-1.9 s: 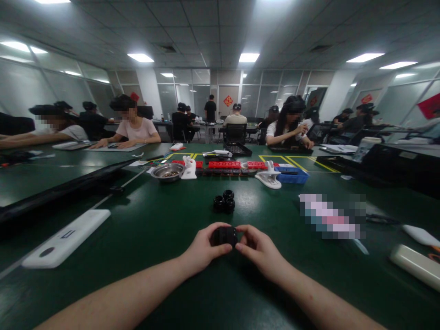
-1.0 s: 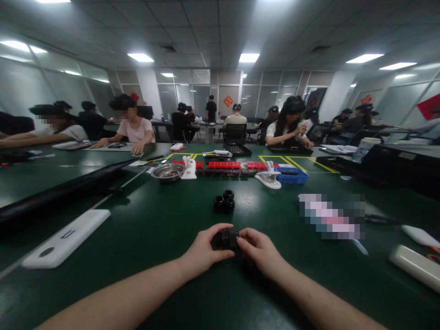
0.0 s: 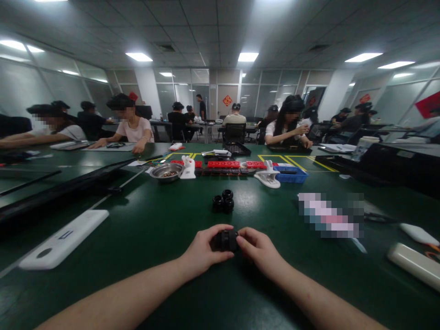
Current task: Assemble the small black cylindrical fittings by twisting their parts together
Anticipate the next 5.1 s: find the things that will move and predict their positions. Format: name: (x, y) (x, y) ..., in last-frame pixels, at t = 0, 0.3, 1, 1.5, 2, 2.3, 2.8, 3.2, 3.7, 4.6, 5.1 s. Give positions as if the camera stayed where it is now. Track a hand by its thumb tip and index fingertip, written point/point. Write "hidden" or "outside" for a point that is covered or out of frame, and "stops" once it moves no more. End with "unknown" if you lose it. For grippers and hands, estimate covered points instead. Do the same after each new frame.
right hand: (235, 236)/(235, 240) (234, 245)/(233, 231) (234, 241)/(232, 232) (234, 246)/(231, 230) (235, 248)/(232, 230) (235, 234)/(236, 243) (236, 234)/(234, 237) (235, 247)/(231, 229) (235, 247)/(232, 236) (237, 234)/(235, 239) (237, 236)/(233, 230)

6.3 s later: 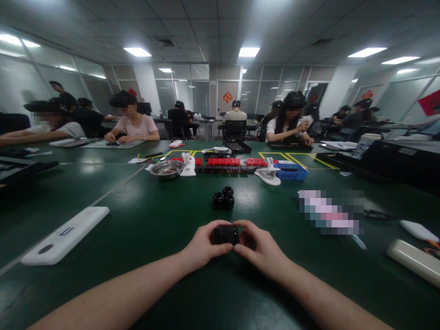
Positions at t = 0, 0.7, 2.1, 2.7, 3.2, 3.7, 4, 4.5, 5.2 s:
left hand: (232, 247)/(232, 227) (233, 250)/(232, 227) (232, 248)/(231, 227) (233, 252)/(232, 228) (232, 247)/(231, 226) (232, 247)/(231, 226) (232, 251)/(232, 226) (232, 249)/(231, 225) (236, 250)/(235, 238)
right hand: (236, 242)/(233, 227) (236, 236)/(236, 234) (235, 243)/(233, 235) (235, 236)/(237, 234) (236, 241)/(234, 228) (236, 246)/(232, 229) (239, 229)/(240, 241) (238, 235)/(236, 230) (238, 240)/(233, 225)

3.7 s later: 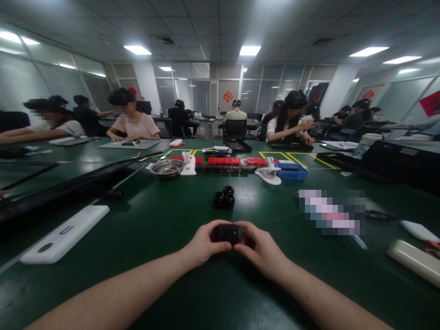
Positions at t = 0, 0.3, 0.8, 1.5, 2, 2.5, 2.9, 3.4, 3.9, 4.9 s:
black cylindrical fitting: (226, 234) (226, 235) (226, 234) (232, 236) (223, 242) (210, 236) (145, 207) stops
black cylindrical fitting: (228, 191) (228, 191) (228, 191) (228, 191) (228, 191) (228, 191) (228, 191) (228, 191) (227, 191) (229, 236)
left hand: (233, 247)/(231, 225) (232, 250)/(232, 225) (232, 249)/(232, 225) (236, 250)/(235, 238) (229, 260)/(233, 238) (213, 248)/(214, 228) (154, 208)/(147, 203) (218, 185)/(208, 176) (238, 193)/(225, 192) (236, 249)/(231, 236)
right hand: (236, 246)/(232, 229) (239, 228)/(240, 241) (238, 234)/(236, 229) (238, 239)/(233, 224) (232, 249)/(224, 230) (237, 238)/(235, 218) (236, 239)/(232, 221) (240, 233)/(237, 218) (249, 224)/(245, 214) (237, 241)/(233, 228)

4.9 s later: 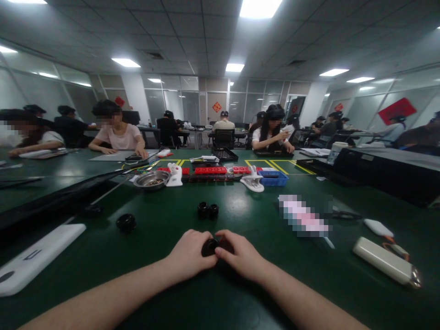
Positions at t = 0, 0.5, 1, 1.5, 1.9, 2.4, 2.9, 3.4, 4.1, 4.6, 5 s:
black cylindrical fitting: (210, 247) (215, 247) (219, 243) (217, 244) (214, 242) stops
left hand: (217, 260)/(213, 247) (216, 264)/(220, 248) (211, 235)/(218, 242) (211, 243)/(220, 239) (214, 245)/(217, 237) (213, 241)/(217, 234) (212, 238)/(217, 232) (210, 235)/(216, 232) (212, 238)/(215, 235) (212, 237)/(216, 237) (212, 235)/(216, 240)
right hand: (218, 251)/(214, 238) (215, 249)/(214, 239) (221, 253)/(216, 231) (220, 250)/(213, 231) (219, 251)/(218, 228) (219, 252)/(217, 230) (220, 251)/(215, 228) (221, 251)/(214, 231) (222, 246)/(220, 230) (221, 249)/(220, 231) (221, 251)/(215, 232)

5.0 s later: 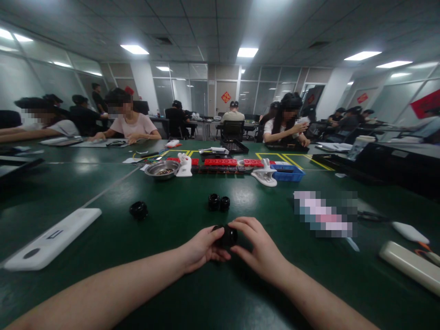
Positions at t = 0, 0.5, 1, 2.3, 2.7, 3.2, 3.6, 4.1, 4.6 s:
left hand: (226, 228)/(229, 233) (225, 226)/(227, 233) (225, 226)/(229, 233) (230, 243)/(229, 227) (232, 254)/(227, 229) (229, 235)/(229, 228) (229, 233)/(230, 232) (230, 236)/(230, 229) (232, 238)/(230, 226)
right hand: (235, 245)/(229, 225) (234, 244)/(230, 224) (234, 246)/(228, 225) (234, 242)/(233, 229) (234, 235)/(236, 241) (235, 239)/(233, 223) (236, 244)/(231, 227) (235, 242)/(231, 229) (235, 234)/(235, 237)

